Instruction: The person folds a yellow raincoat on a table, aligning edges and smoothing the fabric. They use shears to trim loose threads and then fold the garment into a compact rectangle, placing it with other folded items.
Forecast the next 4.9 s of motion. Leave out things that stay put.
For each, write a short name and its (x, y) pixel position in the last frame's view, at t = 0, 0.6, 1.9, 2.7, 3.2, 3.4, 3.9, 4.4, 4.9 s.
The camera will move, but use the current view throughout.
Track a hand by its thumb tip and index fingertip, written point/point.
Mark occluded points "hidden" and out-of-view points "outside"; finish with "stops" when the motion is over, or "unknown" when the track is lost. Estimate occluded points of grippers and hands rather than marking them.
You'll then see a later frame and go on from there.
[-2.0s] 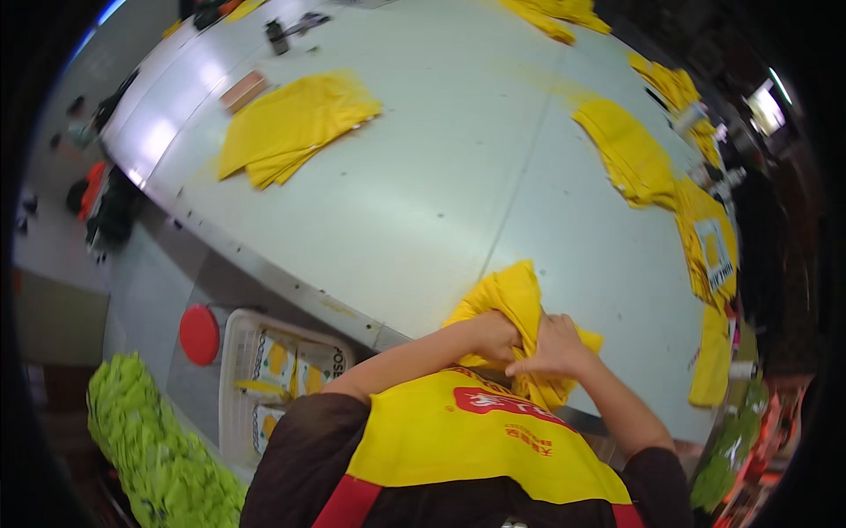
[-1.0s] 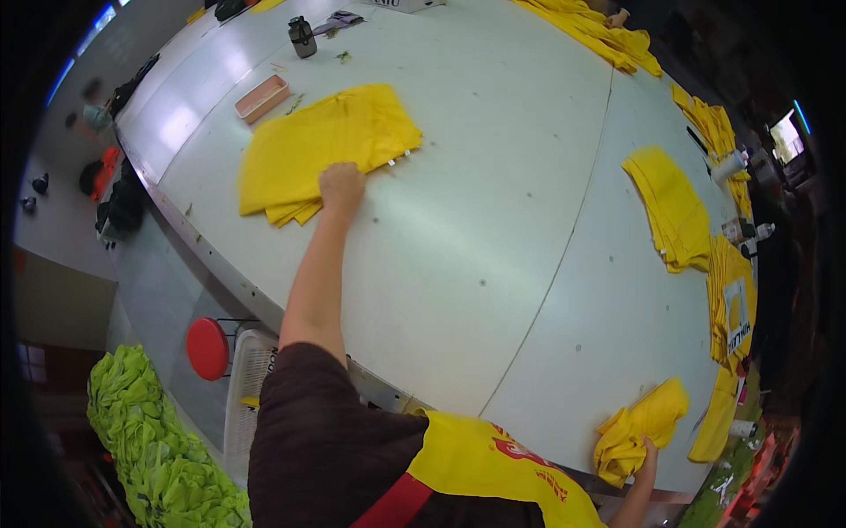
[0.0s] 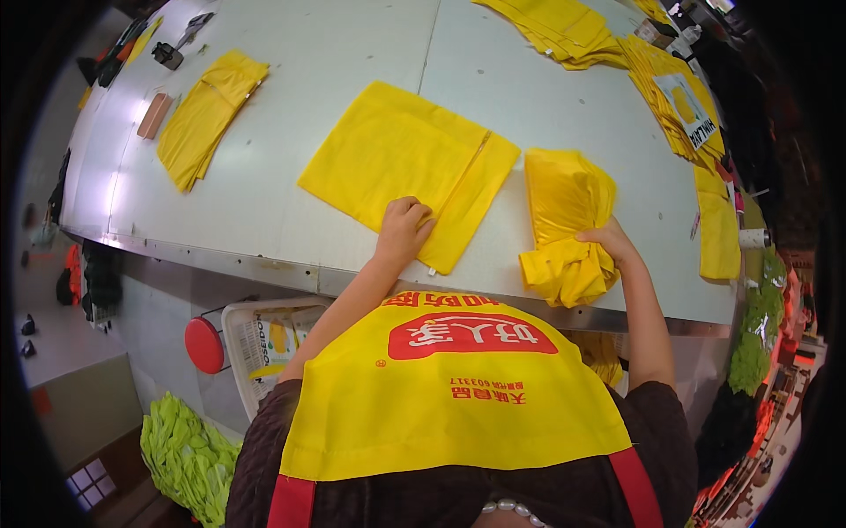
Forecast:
folded yellow raincoat: (570, 227) (473, 231) (506, 251) (527, 256) (559, 251) (558, 255) (535, 276) (478, 241) (480, 203)
yellow pouch with printed clear front: (410, 172) (401, 140) (441, 115) (508, 130) (552, 132) (557, 136) (550, 135) (501, 137) (491, 125)
left hand: (430, 220)/(427, 212) (396, 194)/(397, 195) (451, 235)/(462, 224) (466, 216)/(446, 166) (462, 220)/(449, 180) (514, 212)/(502, 158) (460, 199)/(457, 194) (432, 241)/(425, 238) (475, 244)/(473, 261)
right hand: (583, 236)/(580, 205) (509, 236)/(489, 208) (500, 224)/(491, 186) (526, 207)/(506, 190) (557, 218)/(525, 198) (558, 220)/(523, 200) (561, 222)/(525, 198) (518, 189)/(518, 172) (499, 137)/(498, 126)

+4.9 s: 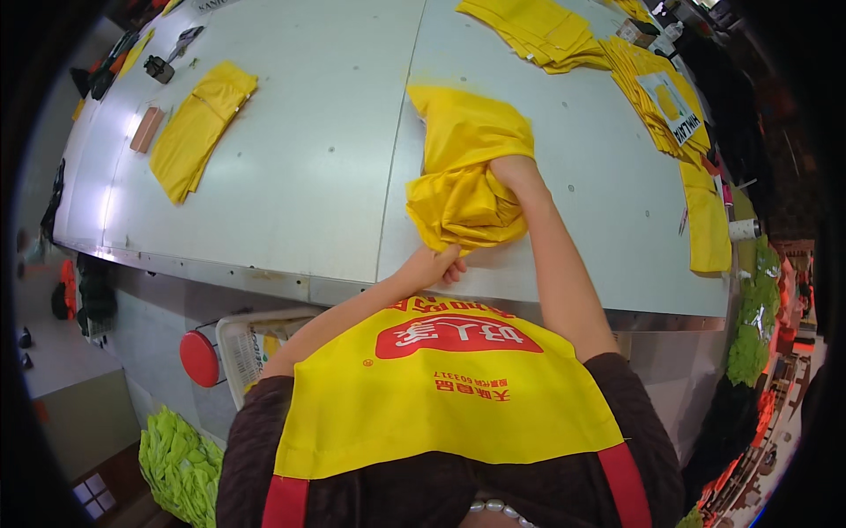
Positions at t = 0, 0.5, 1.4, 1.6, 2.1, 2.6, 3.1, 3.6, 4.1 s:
folded yellow raincoat: (465, 209) (444, 196) (438, 203) (444, 197) (476, 200) (471, 196) (489, 197) (479, 195) (470, 174)
yellow pouch with printed clear front: (473, 132) (470, 129) (436, 120) (439, 117) (441, 116) (418, 117) (433, 119) (432, 110) (400, 119)
left hand: (462, 249)/(461, 266) (452, 230)/(450, 240) (424, 174)/(407, 170) (432, 159)/(421, 154) (458, 167)/(445, 167) (465, 158)/(452, 155) (470, 183)/(458, 181) (466, 166)/(446, 168) (436, 182)/(417, 184)
right hand: (481, 144)/(481, 133) (453, 239)/(458, 178) (445, 212)/(426, 184) (450, 186)/(437, 171) (437, 184)/(440, 168) (419, 184)/(422, 165) (439, 129)/(442, 111) (434, 130)/(435, 111) (382, 163)/(382, 141)

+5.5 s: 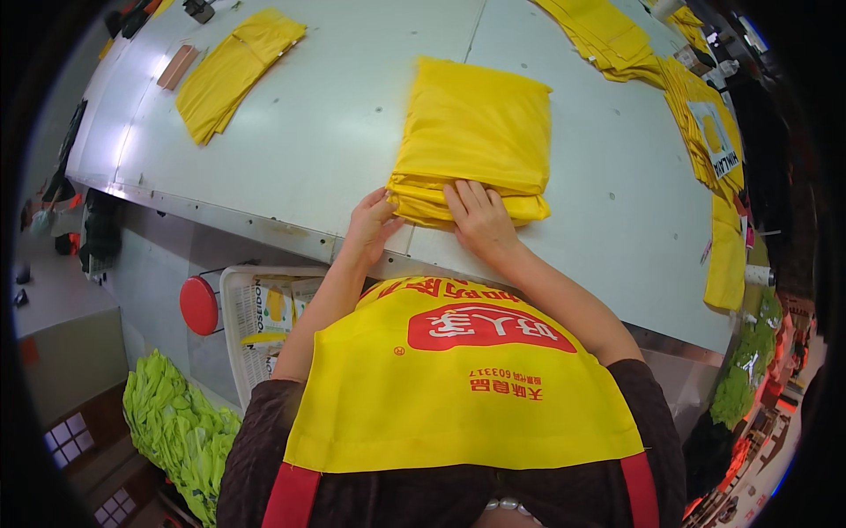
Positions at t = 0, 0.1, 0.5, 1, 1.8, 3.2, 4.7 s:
folded yellow raincoat: (443, 201) (437, 197) (425, 162) (419, 150) (413, 155) (421, 196) (469, 199)
yellow pouch with printed clear front: (476, 135) (471, 131) (470, 128) (467, 125) (470, 123) (450, 141) (453, 143)
left hand: (396, 202)/(390, 190) (402, 204)/(394, 188) (397, 198)/(386, 182) (417, 199)/(413, 180) (417, 189)/(409, 184) (499, 236)/(500, 231) (457, 194)/(457, 179)
right hand: (462, 212)/(455, 188) (457, 205)/(449, 182) (459, 163)/(462, 159) (452, 155)/(456, 151) (447, 162)/(430, 139) (480, 204)/(495, 148) (507, 205)/(510, 221)

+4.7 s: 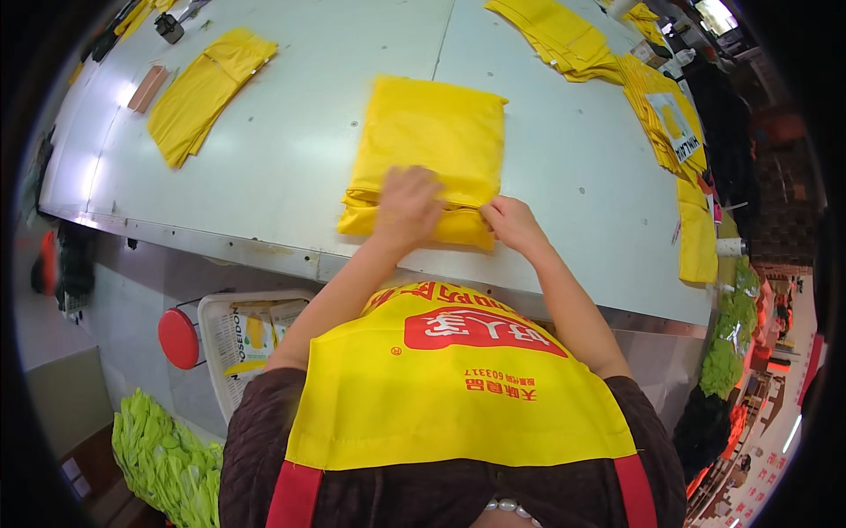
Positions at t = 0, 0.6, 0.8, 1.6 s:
yellow pouch with printed clear front: (430, 152) (451, 158) (450, 160) (474, 177)
left hand: (438, 200)/(437, 186) (403, 223)/(395, 213) (407, 223)/(401, 211) (449, 227)/(454, 228)
right hand: (485, 207)/(488, 222) (408, 223)/(415, 224) (416, 222)/(424, 223) (453, 248)/(454, 243)

